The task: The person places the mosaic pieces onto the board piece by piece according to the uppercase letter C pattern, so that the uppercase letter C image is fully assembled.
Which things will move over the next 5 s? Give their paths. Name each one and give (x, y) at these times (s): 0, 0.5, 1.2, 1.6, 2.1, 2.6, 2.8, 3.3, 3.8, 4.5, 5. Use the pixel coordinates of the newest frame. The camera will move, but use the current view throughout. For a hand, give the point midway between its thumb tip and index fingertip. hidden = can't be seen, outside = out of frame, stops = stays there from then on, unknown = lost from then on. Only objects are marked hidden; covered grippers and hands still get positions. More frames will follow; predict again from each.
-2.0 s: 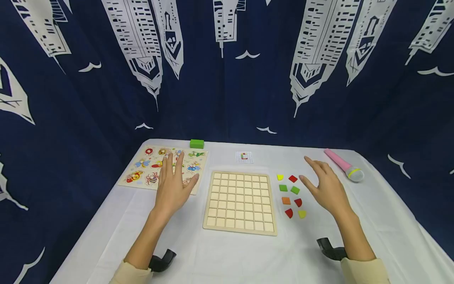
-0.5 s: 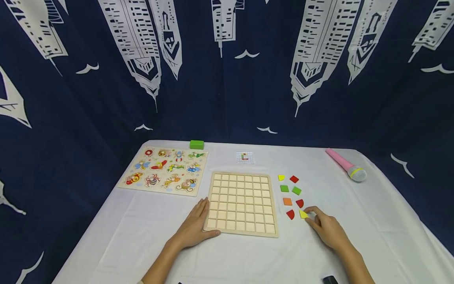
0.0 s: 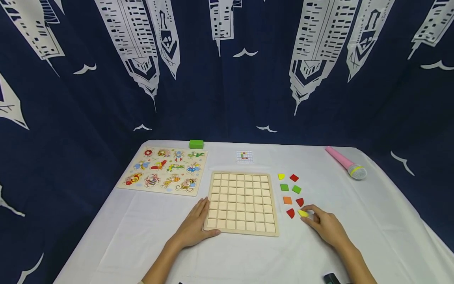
yellow quarter-circle tile: (303, 213) (303, 213) (303, 213) (303, 214) (304, 213) (305, 216) (304, 216) (277, 187) (249, 182) stops
right hand: (307, 215) (310, 215) (310, 215) (310, 216) (310, 215) (309, 217) (308, 218) (281, 188) (253, 183) (251, 183) (274, 174)

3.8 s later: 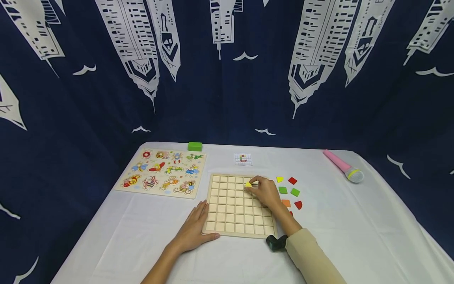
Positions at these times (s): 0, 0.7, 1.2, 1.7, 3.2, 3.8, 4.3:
red square tile: (293, 181) (293, 181) (293, 181) (293, 181) (244, 177) (239, 186) (239, 186)
right hand: (252, 186) (250, 185) (273, 176) (300, 177) (250, 177) (245, 185) (244, 185)

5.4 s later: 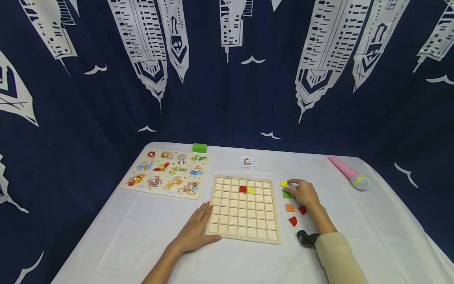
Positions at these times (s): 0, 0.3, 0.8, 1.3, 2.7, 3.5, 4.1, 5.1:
yellow quarter-circle tile: (284, 184) (283, 183) (284, 181) (283, 181) (246, 174) (236, 187) stops
right hand: (291, 186) (289, 185) (292, 182) (289, 181) (253, 174) (242, 187) (241, 187) (289, 186)

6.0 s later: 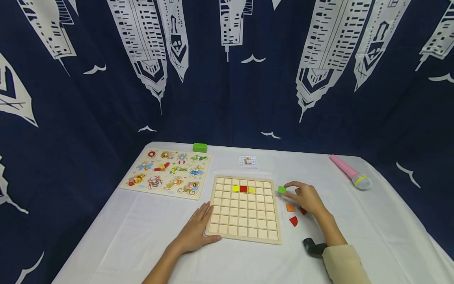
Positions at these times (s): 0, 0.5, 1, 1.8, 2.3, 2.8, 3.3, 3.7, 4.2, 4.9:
green square tile: (282, 190) (247, 190) (235, 193) stops
green square tile: (300, 197) (300, 197) (300, 197) (300, 197) (300, 196) (300, 196) (288, 190) (253, 189) (234, 200) (234, 202)
right hand: (289, 191) (254, 191) (242, 194) (246, 191) (295, 186) (308, 198) (296, 191) (261, 191) (241, 201) (241, 202)

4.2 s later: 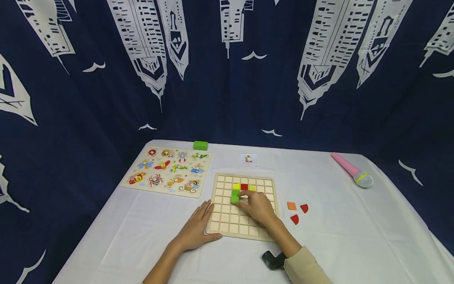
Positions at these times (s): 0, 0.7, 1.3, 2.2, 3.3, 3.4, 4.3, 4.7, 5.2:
red quarter-circle tile: (295, 219) (295, 219) (294, 218) (293, 218) (291, 219) (286, 216) (234, 208) stops
right hand: (242, 199) (242, 200) (276, 204) (297, 220) (297, 221) (292, 219) (239, 209) (240, 210) (254, 209)

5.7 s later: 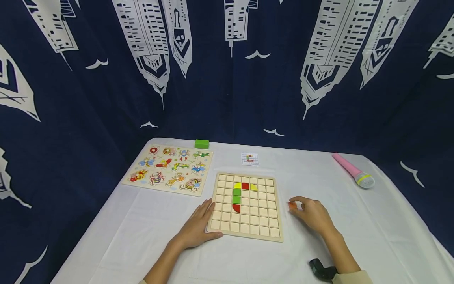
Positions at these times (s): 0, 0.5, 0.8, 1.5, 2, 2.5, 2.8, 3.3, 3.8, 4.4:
orange square tile: (292, 205) (289, 205) (268, 204) (245, 209) stops
red quarter-circle tile: (306, 207) (306, 207) (306, 207) (306, 207) (306, 207) (306, 207) (306, 207) (304, 206) (280, 205) (255, 209)
right hand: (294, 205) (295, 206) (274, 206) (251, 209) (256, 210) (293, 209) (311, 208) (309, 207) (283, 206) (258, 210)

